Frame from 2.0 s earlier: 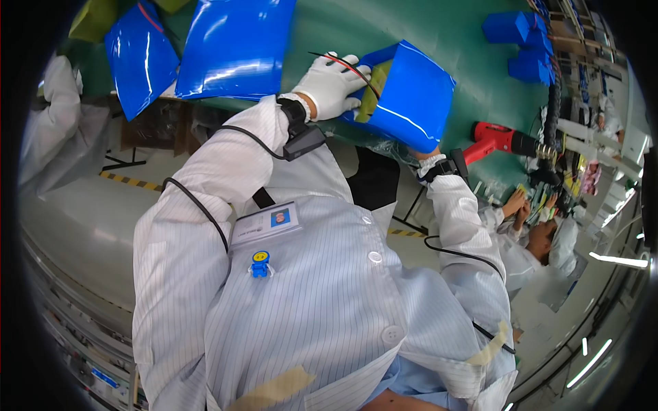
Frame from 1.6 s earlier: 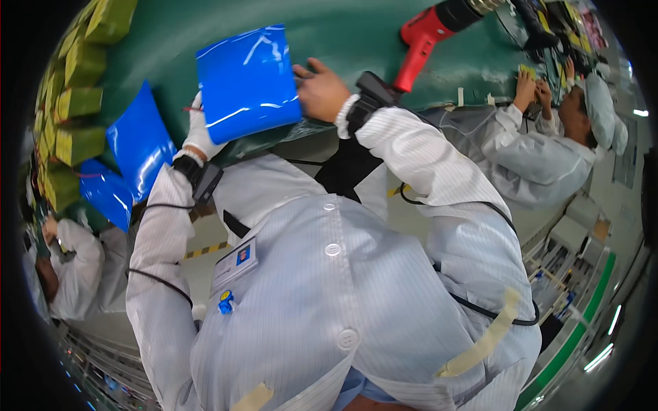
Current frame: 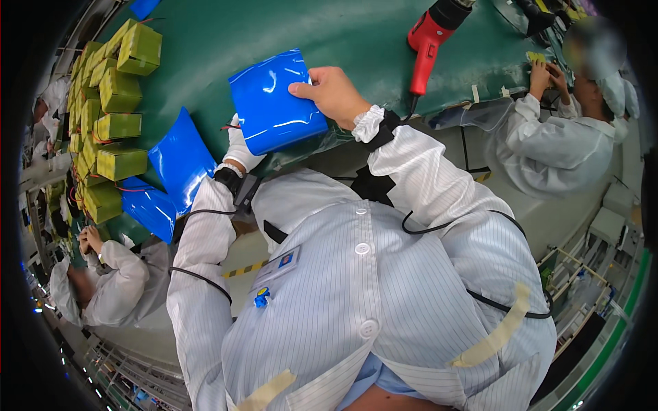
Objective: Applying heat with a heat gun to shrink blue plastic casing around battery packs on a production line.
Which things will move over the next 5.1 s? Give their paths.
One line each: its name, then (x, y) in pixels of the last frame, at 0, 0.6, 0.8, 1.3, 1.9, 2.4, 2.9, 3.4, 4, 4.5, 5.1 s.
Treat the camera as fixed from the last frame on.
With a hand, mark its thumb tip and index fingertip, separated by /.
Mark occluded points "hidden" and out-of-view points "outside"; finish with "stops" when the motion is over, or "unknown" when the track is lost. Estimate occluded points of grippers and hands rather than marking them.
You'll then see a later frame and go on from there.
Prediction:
red and black heat gun: (433, 31) (433, 31) (433, 31) (433, 31) (433, 31) (433, 31) (433, 31) (433, 31) (433, 31) (439, 30) (493, 121)
left hand: (257, 123)/(266, 118) (276, 139)/(273, 120) (274, 145)/(266, 118) (282, 127)/(273, 105) (285, 132)/(277, 111) (249, 131)/(255, 123) (245, 155)/(242, 142) (249, 148)/(247, 135) (271, 138)/(266, 122) (277, 142)/(279, 130) (265, 148)/(269, 136)
right hand: (287, 89)/(290, 93) (251, 122)/(251, 71) (247, 122)/(248, 70) (354, 86)/(366, 59) (335, 98)/(331, 84) (325, 125)/(312, 106) (310, 132)/(294, 97) (311, 127)/(296, 98) (355, 117)/(349, 104) (413, 59)/(426, 56) (469, 187)/(468, 148)

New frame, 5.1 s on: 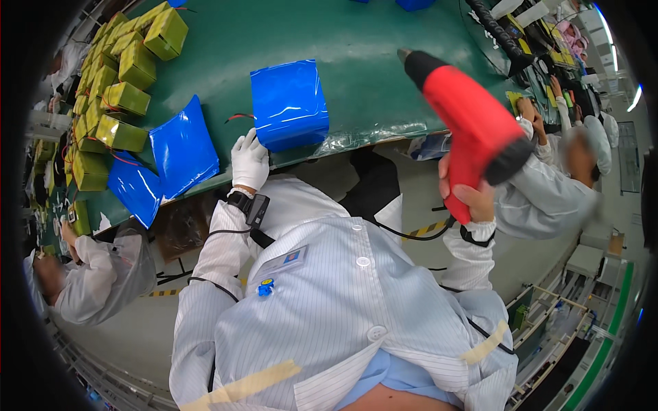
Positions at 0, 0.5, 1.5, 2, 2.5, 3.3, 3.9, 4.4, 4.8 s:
red and black heat gun: (471, 123) (539, 191) (513, 155) (454, 144) (527, 165) (510, 169) (492, 96) (495, 91) (512, 113)
left hand: (264, 153)/(270, 142) (263, 151)/(268, 141) (269, 151)/(271, 137) (272, 150)/(273, 134) (269, 149)/(270, 139) (261, 153)/(266, 143) (281, 136)/(273, 107) (289, 140)/(282, 107) (286, 138)/(280, 107)
right hand: (452, 182)/(450, 152) (488, 217)/(486, 176) (483, 180)/(481, 145) (447, 179)/(440, 138) (489, 207)/(490, 148) (502, 211)/(489, 171) (465, 133)/(455, 123) (461, 135)/(454, 119) (472, 159)/(465, 132)

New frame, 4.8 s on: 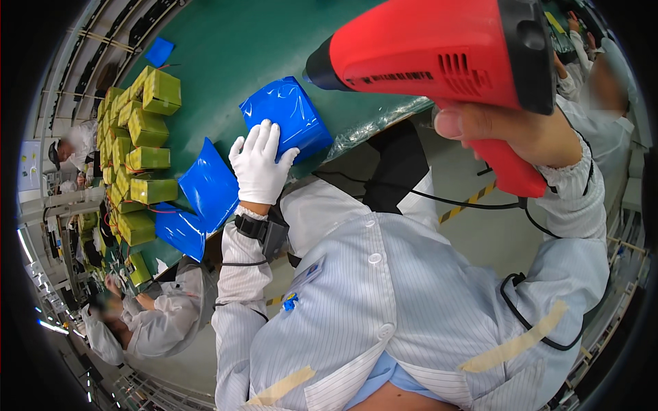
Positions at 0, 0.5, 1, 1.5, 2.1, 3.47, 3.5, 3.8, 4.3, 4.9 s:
red and black heat gun: (437, 60) (454, 106) (479, 121) (481, 112) (471, 122) (445, 127) (443, 125) (434, 115) (423, 89) (428, 76)
right hand: (440, 131)/(435, 97) (468, 165)/(459, 116) (498, 160)/(486, 121) (495, 164)/(480, 135) (482, 168)/(474, 153) (456, 165)/(448, 155) (455, 163)/(445, 154) (445, 153)/(435, 144) (431, 123)/(420, 119) (436, 112)/(422, 105)

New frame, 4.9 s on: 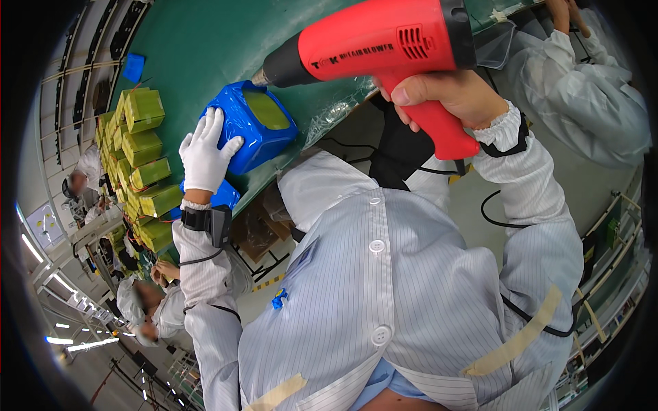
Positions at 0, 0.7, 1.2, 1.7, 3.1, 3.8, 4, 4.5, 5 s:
battery pack in blue shrink sleeve: (251, 124) (250, 126) (255, 132) (239, 104) (235, 109) stops
red and black heat gun: (380, 44) (413, 63) (455, 91) (451, 86) outside (318, 60) (318, 91) (348, 125) (374, 147)
right hand: (396, 97)/(383, 84) (430, 114)/(418, 101) (469, 148)/(452, 113) (465, 156)/(443, 110) (289, 49)/(301, 21) (332, 165)/(353, 125) (336, 189)/(340, 141) (399, 231)/(374, 185) (395, 217)/(384, 195)

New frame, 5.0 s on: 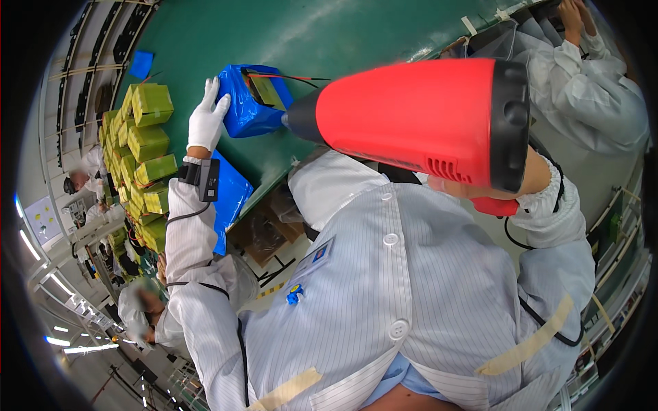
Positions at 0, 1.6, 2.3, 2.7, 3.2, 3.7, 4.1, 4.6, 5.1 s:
red and black heat gun: (411, 118) (397, 96) (396, 33) (365, 14) (443, 57) (504, 93) (480, 72) (447, 67) (333, 76)
left hand: (226, 97)/(215, 78) (225, 96)/(216, 79) (225, 97)/(215, 81) (225, 98)/(215, 82) (222, 104)/(223, 83) (231, 108)/(237, 75) (259, 113)/(224, 95) (281, 120)/(250, 111) (289, 123)/(260, 115)
right hand: (433, 189)/(423, 164) (409, 142)/(403, 127) (411, 71)/(397, 65) (385, 39)/(372, 42) (470, 117)/(433, 84) (517, 168)/(492, 119) (501, 162)/(474, 106) (470, 165)/(450, 113) (371, 198)/(373, 103)

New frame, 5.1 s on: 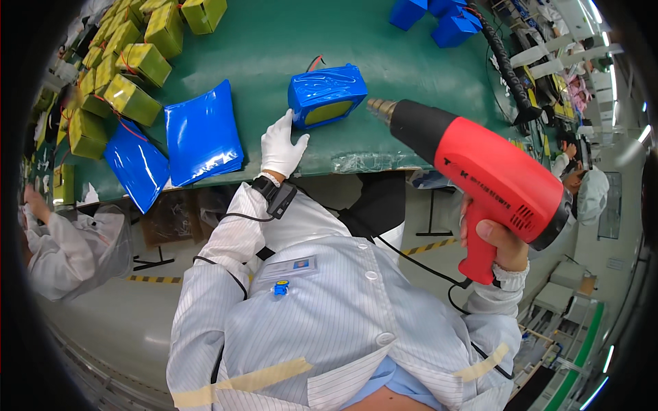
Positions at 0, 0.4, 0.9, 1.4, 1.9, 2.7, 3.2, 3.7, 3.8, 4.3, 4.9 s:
red and black heat gun: (483, 166) (469, 119) (444, 73) (477, 96) (470, 113) (457, 110) (465, 103) (466, 104) (458, 103) (461, 92) (475, 105)
right hand: (482, 226)/(470, 185) (481, 179)/(473, 136) (456, 122)/(453, 104) (487, 141)/(480, 125) (481, 165)/(468, 139) (470, 176)/(455, 134) (478, 162)/(468, 131) (477, 150)/(469, 130) (473, 148)/(465, 132) (487, 131)/(470, 122) (479, 148)/(471, 135)

